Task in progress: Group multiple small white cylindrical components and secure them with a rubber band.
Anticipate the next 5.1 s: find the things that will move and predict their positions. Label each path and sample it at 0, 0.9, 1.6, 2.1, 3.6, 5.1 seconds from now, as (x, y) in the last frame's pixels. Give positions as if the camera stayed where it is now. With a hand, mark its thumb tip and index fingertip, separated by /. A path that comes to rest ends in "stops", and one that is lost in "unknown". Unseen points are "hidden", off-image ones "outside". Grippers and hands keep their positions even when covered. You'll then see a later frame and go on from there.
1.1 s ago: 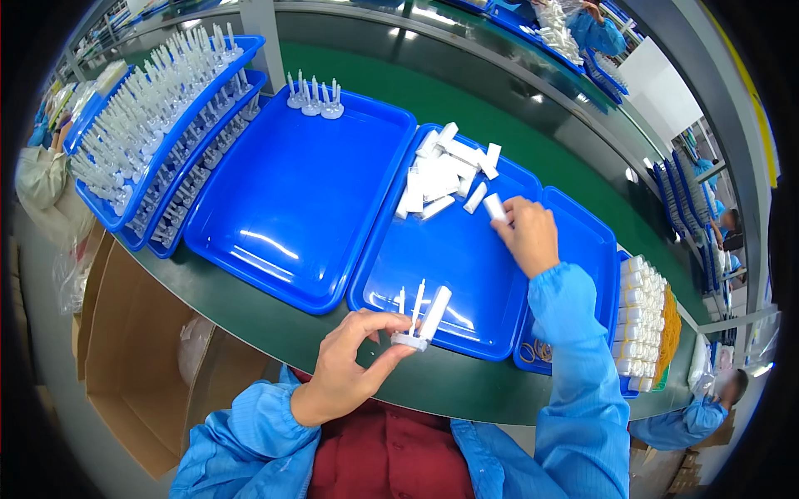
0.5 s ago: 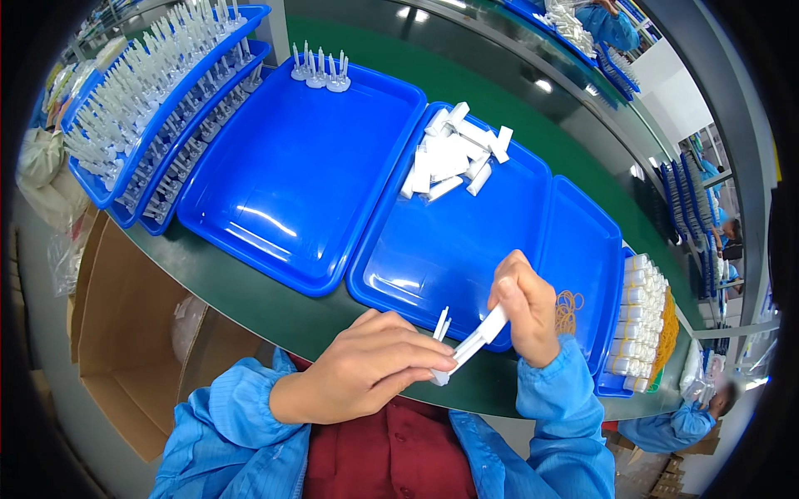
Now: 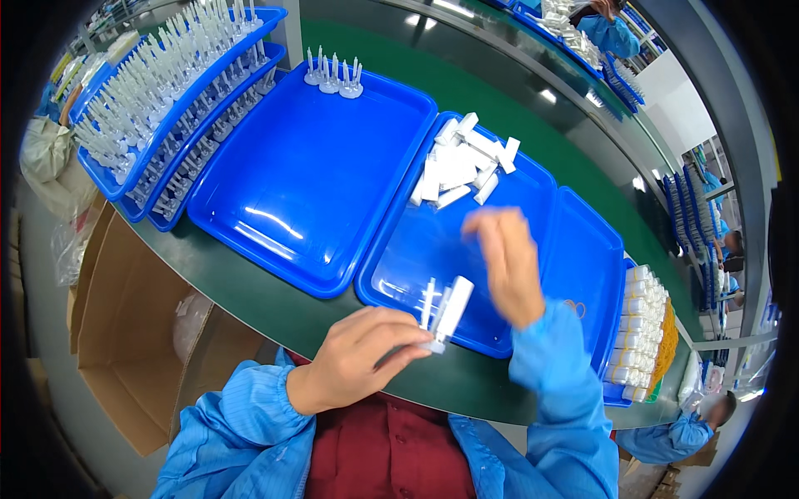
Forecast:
clear pronged holder with white pieces (bundle): (439, 324) (427, 321) (447, 364) (451, 355) (447, 342) (433, 356)
white wedge piece: (486, 188) (490, 253) (493, 343) hidden hidden hidden
white wedge piece: hidden (495, 189) (495, 189) (495, 189) (470, 314) hidden
left hand: (421, 354)/(425, 338) (412, 349)/(423, 335) (422, 392)/(448, 387) (430, 398)/(458, 384) (426, 392)/(446, 374) (462, 381)/(453, 366)
right hand: (481, 235)/(471, 231) (495, 259)/(499, 252) (473, 325)/(486, 333) (444, 354)/(473, 359) (465, 320)/(479, 285) (530, 342)/(537, 339)

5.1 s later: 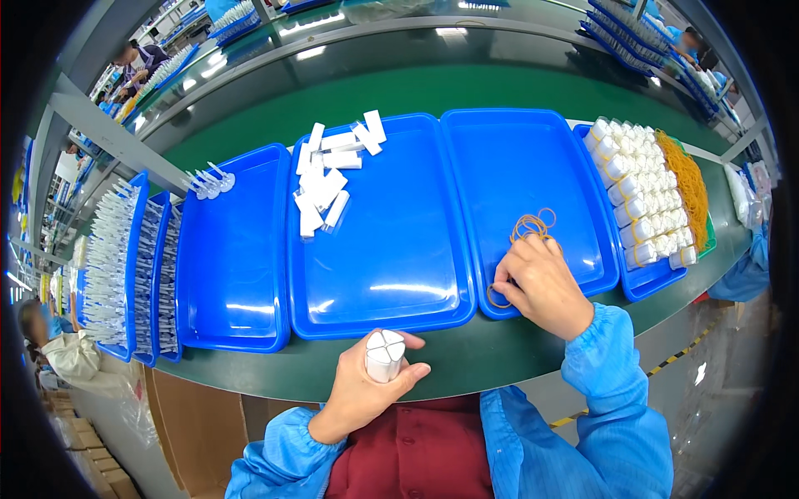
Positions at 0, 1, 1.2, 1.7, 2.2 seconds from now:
clear pronged holder with white pieces (bundle): (383, 357) (382, 309) (334, 288) (395, 344) (629, 286)
orange rubber band: (498, 296) (415, 300) (385, 301) hidden hidden
left hand: (428, 366)/(412, 356) (413, 345)/(397, 332) (360, 290)/(371, 286) (408, 339)/(334, 264) (454, 371)/(427, 274)
right hand: (503, 284)/(508, 277) (443, 340)/(427, 288) (536, 329)/(467, 277) (385, 379)/(372, 314) (622, 304)/(653, 274)

